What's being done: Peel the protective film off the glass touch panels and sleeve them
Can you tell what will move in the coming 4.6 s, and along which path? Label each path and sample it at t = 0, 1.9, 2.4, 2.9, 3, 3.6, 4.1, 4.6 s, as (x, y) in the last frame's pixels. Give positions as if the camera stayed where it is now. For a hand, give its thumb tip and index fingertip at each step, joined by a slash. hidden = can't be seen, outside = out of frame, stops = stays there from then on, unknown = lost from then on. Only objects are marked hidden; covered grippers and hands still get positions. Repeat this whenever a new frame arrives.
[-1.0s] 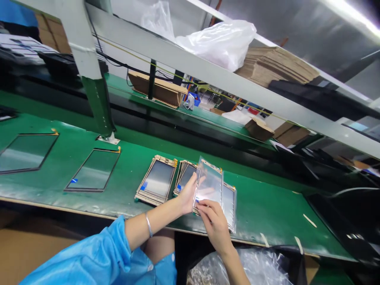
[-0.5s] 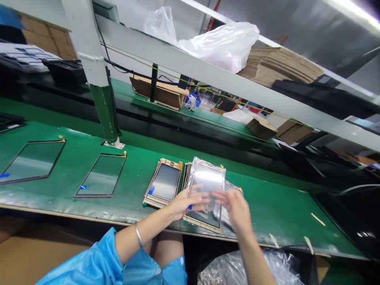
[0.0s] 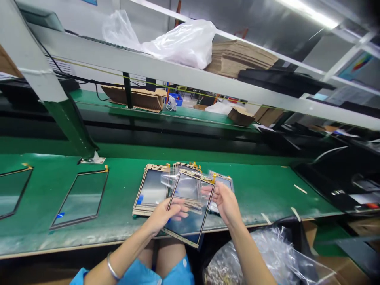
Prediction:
glass touch panel with blue tab: (189, 208) (152, 182) stops
glass touch panel with blue tab: (225, 195) (225, 195) (225, 195) (224, 194) (224, 193) (229, 186) (231, 187) (219, 190)
clear plastic film: (189, 184) (254, 244) hidden hidden hidden hidden hidden hidden
clear plastic film: (225, 195) (225, 195) (225, 195) (224, 194) (224, 193) (229, 186) (232, 187) (220, 190)
left hand: (183, 206)/(183, 204) (157, 175)/(154, 168) unknown
right hand: (216, 183)/(211, 187) (251, 228)/(252, 237) (211, 209)/(212, 200) (214, 204)/(212, 207) (215, 203)/(213, 208) (227, 201)/(226, 205) (229, 193)/(234, 201) (213, 199)/(216, 205)

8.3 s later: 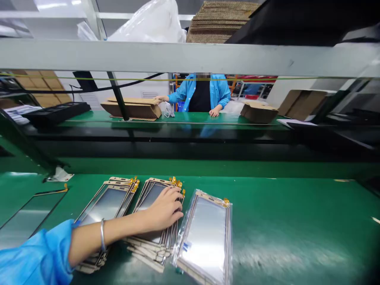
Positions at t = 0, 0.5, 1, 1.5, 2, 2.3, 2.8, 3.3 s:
glass touch panel with blue tab: (205, 236) (205, 236) (205, 236) (203, 240) (186, 234) (148, 231) (95, 235) (88, 280)
clear plastic film: (205, 236) (205, 236) (205, 236) (202, 241) (183, 237) (138, 236) (67, 245) (192, 212)
left hand: (181, 212)/(181, 214) (193, 210)/(190, 206) (196, 199)/(193, 192) (206, 194)/(204, 191) (185, 203)/(202, 222) (144, 200)/(172, 205) (93, 211)/(137, 207) (75, 267)/(102, 255)

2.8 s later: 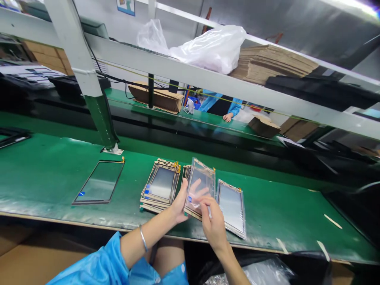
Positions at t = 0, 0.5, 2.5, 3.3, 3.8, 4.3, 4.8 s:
glass touch panel with blue tab: (200, 189) (195, 211) (164, 180) (159, 181) stops
glass touch panel with blue tab: (231, 207) (231, 207) (231, 207) (231, 207) (231, 207) (238, 199) (234, 208)
clear plastic film: (200, 189) (249, 186) (275, 274) hidden hidden hidden hidden
clear plastic film: (231, 207) (231, 207) (231, 207) (231, 207) (231, 207) (238, 199) (234, 208)
left hand: (186, 177)/(200, 181) (186, 204)/(187, 204) (173, 178)/(173, 169) (220, 200)/(219, 203) (221, 200)/(218, 202) (230, 209)/(230, 193) (216, 182)/(236, 195)
right hand: (201, 206)/(196, 206) (275, 193)/(273, 200) (280, 247)/(276, 252) (221, 213)/(220, 216) (217, 214)/(217, 219) (234, 206)/(233, 215) (218, 235)/(218, 223)

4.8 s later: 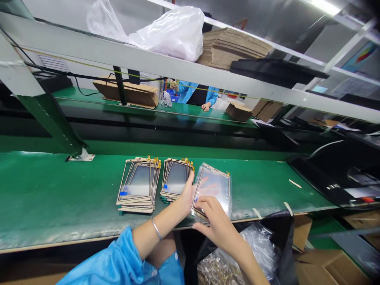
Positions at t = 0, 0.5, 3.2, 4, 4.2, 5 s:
glass touch panel with blue tab: (212, 192) (194, 193) (161, 232) (139, 255) (137, 258) (143, 246)
clear plastic film: (212, 192) (196, 184) hidden hidden hidden hidden
tan adhesive backing strip: hidden hidden (174, 188) (170, 219) (171, 227) (185, 231)
left hand: (193, 171)/(213, 181) (193, 185)/(194, 179) (153, 224)/(161, 209) (135, 249)/(150, 236) (135, 253)/(150, 239) (138, 234)/(151, 223)
right hand: (197, 222)/(195, 210) (195, 193)/(194, 199) unknown

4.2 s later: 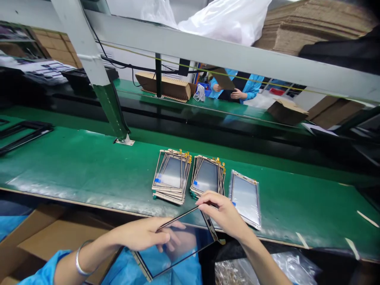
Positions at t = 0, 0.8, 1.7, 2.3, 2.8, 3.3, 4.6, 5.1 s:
glass touch panel with blue tab: (175, 241) (180, 233) (185, 231) (203, 243) (196, 222) (200, 196) (190, 215) (84, 173)
tan adhesive backing strip: (209, 224) (229, 233) hidden hidden hidden hidden hidden hidden
thin tan adhesive backing strip: hidden hidden hidden (229, 215) (234, 227) hidden hidden hidden
left hand: (174, 237)/(185, 228) (177, 220)/(185, 213) (187, 222)/(195, 213) (198, 240)/(208, 229) (195, 215)/(199, 208) (192, 196)/(194, 184) (183, 205)/(192, 197) (89, 170)/(84, 164)
right hand: (200, 204)/(197, 207) (252, 246)/(250, 255) (224, 226)/(223, 231) (231, 216)/(227, 214) (250, 258)/(248, 263) (272, 271)/(271, 277) unknown

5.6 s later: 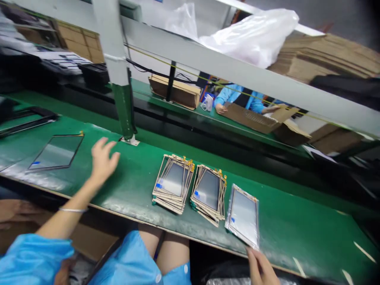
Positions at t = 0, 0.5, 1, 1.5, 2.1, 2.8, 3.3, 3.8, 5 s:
glass touch panel with blue tab: (208, 190) (209, 187) (209, 186) (212, 184) (200, 226) (185, 247) (182, 227) (195, 258) (197, 208)
thin tan adhesive backing strip: hidden hidden hidden hidden hidden (221, 232) (235, 247) hidden hidden
left hand: (121, 152)/(119, 143) (204, 188)/(203, 175) (205, 185)/(201, 176) (208, 175)/(209, 165) (201, 201)/(200, 196) (191, 228)/(198, 226) (185, 201)/(189, 198) (202, 246)/(207, 240) (193, 203)/(197, 189)
right hand: (243, 247)/(240, 240) (215, 199)/(217, 191) (222, 189)/(222, 185) (225, 188)/(221, 192) (235, 196)/(227, 204) (217, 211)/(211, 214) (272, 265)/(267, 277) (259, 257)/(256, 256) unknown

